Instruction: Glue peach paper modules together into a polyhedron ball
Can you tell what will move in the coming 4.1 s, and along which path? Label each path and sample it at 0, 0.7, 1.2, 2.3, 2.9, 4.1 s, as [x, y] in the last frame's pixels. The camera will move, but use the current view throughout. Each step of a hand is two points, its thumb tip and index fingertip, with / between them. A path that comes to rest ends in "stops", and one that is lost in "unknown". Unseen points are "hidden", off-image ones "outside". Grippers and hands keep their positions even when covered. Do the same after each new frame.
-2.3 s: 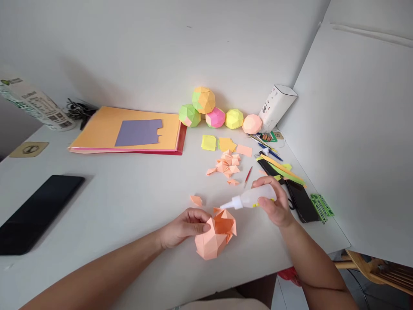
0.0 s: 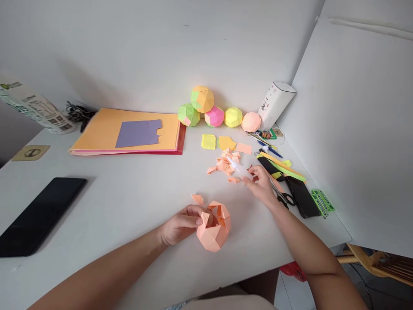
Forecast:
unfinished peach paper polyhedron ball: [214, 226] [209, 239] [207, 242] [211, 241] [212, 238] [212, 236]
folded peach paper module: [197, 199] [197, 199] [200, 199] hidden [224, 198] [219, 214]
left hand: [204, 223]/[204, 231] [205, 228]/[206, 234] [207, 231]/[205, 234] [206, 233]/[205, 237] [209, 228]/[208, 234] [210, 224]/[215, 228]
right hand: [242, 178]/[249, 174] [220, 184]/[219, 185] [182, 199]/[189, 189] [219, 196]/[217, 197] [225, 198]/[229, 205] [220, 210]/[223, 217]

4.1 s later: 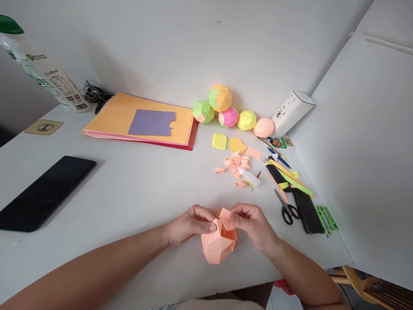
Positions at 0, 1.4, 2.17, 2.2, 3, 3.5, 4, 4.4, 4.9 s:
unfinished peach paper polyhedron ball: [218, 241] [216, 241] [217, 250] [217, 250] [219, 249] [222, 229] [226, 228] [227, 230] [229, 235]
folded peach paper module: [226, 219] [224, 222] [224, 229] [224, 229] [223, 228] hidden hidden hidden hidden
left hand: [217, 228]/[222, 233] [220, 225]/[221, 233] [226, 237]/[219, 245] [226, 238]/[219, 246] [226, 238]/[227, 241] [212, 223]/[217, 226] [218, 225]/[219, 227] [221, 235]/[224, 221] [223, 245]/[230, 222]
right hand: [228, 215]/[230, 222] [225, 220]/[227, 230] [223, 229]/[226, 240] [223, 229]/[226, 240] [224, 228]/[228, 238] [234, 199]/[224, 197] [229, 206]/[220, 202] [228, 211]/[220, 205] [226, 209]/[219, 206]

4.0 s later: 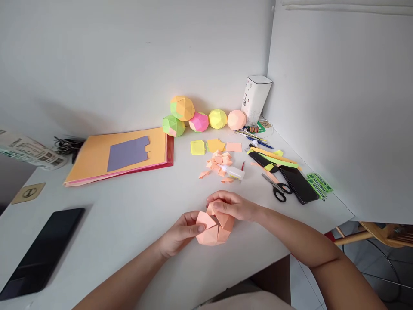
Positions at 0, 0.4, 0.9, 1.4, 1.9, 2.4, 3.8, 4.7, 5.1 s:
unfinished peach paper polyhedron ball: [216, 225] [217, 226] [220, 230] [220, 232] [215, 228] [205, 208] [207, 218] [206, 210] [209, 212]
left hand: [206, 225]/[210, 226] [210, 233]/[214, 219] [214, 241]/[220, 218] [214, 240]/[218, 218] [208, 217]/[211, 225] [197, 212]/[193, 217] [206, 220]/[204, 197] [202, 216]/[201, 196] [210, 226]/[211, 217]
right hand: [212, 204]/[207, 203] [211, 209]/[206, 206] [210, 207]/[206, 207] [209, 204]/[207, 207] [213, 193]/[205, 197] [208, 216]/[214, 187] [221, 207]/[216, 210] [217, 221]/[217, 212] [217, 227]/[218, 220]

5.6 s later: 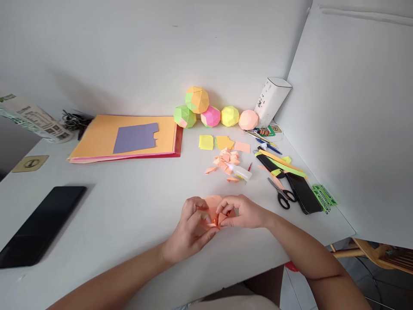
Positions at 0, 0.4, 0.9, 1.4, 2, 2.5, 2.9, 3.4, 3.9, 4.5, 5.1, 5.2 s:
small white glue bottle: [241, 172] [241, 172] [241, 172] [241, 172] [257, 173] [242, 178] [246, 195] [230, 196] [244, 199] [243, 193] [237, 193] [236, 193]
left hand: [213, 225]/[211, 224] [213, 225]/[215, 225] [212, 223]/[213, 222] [209, 219]/[214, 221] [210, 218]/[210, 226] [211, 220]/[214, 225] [212, 221]/[217, 225] [212, 219]/[217, 224] [211, 217]/[215, 223] stops
right hand: [221, 227]/[218, 216] [220, 226]/[216, 219] [220, 225]/[218, 220] [237, 184]/[234, 183] [257, 176]/[254, 169] [253, 172]/[241, 177] [254, 188]/[241, 186] [238, 182]/[226, 188] [245, 199]/[246, 191] [247, 193]/[244, 184] [243, 193]/[237, 185] [243, 193]/[236, 185]

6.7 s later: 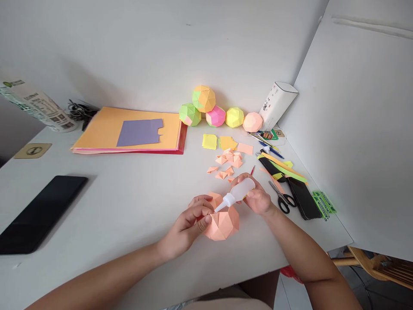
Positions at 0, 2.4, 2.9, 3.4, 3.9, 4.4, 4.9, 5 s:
small white glue bottle: [239, 192] [234, 185] stops
left hand: [211, 214]/[211, 227] [213, 223]/[214, 231] [214, 227]/[217, 235] stops
right hand: [247, 193]/[241, 183] [232, 220]/[222, 218] [226, 230]/[220, 231] [226, 231]/[227, 225] [225, 231]/[226, 224] [224, 226]/[226, 227] [221, 227]/[224, 228] [221, 227]/[224, 228]

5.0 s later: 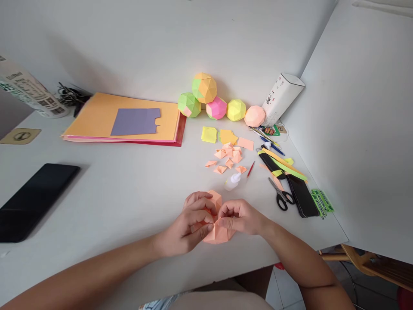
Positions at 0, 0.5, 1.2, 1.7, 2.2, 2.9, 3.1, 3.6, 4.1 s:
unfinished peach paper polyhedron ball: [216, 220] [214, 219] [213, 219] [214, 219] [214, 222] [214, 231] [215, 236] [214, 240] [213, 242]
left hand: [211, 223]/[213, 232] [211, 228]/[211, 234] [212, 229]/[211, 235] [211, 222]/[210, 230] [211, 223]/[211, 234] [209, 216]/[221, 206] [212, 237]/[228, 223] [212, 255]/[222, 244] [210, 247]/[223, 235]
right hand: [218, 222]/[221, 223] [217, 226]/[221, 229] [219, 235]/[223, 233] [235, 203]/[243, 206] [235, 197]/[243, 202] [227, 232]/[228, 229] [232, 236]/[231, 233] [229, 241]/[229, 239] [231, 236]/[228, 234]

